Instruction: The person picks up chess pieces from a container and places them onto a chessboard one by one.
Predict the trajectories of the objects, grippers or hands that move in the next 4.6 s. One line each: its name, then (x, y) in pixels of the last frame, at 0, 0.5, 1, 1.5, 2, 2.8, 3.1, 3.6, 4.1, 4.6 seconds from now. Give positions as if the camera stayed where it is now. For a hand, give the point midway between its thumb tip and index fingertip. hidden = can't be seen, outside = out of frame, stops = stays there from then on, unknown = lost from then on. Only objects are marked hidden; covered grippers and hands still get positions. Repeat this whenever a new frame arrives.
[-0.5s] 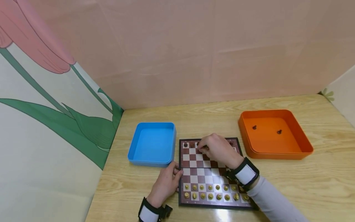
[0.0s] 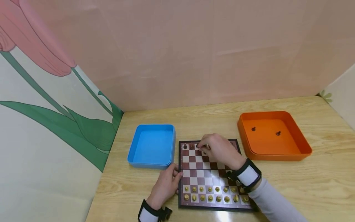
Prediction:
dark chess pawn: (254, 129) (254, 129) (254, 129) (254, 129) (254, 129) (254, 129) (254, 130) (254, 128) (237, 124) (218, 128)
right hand: (209, 149) (221, 139) (238, 129) (256, 125) (263, 129) (265, 132) (263, 130) (263, 128) (248, 124) (228, 128)

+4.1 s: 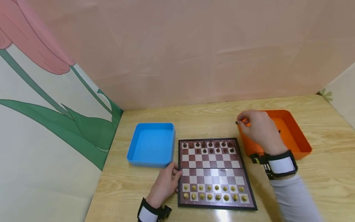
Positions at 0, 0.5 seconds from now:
dark chess pawn: (237, 123) (218, 126)
right hand: (248, 122) (227, 126)

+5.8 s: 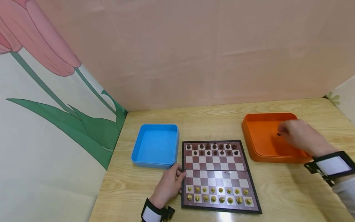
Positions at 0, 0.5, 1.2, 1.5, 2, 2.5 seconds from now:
dark chess pawn: (280, 134) (259, 133) (218, 145) (206, 148) (194, 149) (188, 152)
right hand: (289, 135) (267, 134) (227, 147) (215, 147) (202, 148) (197, 151)

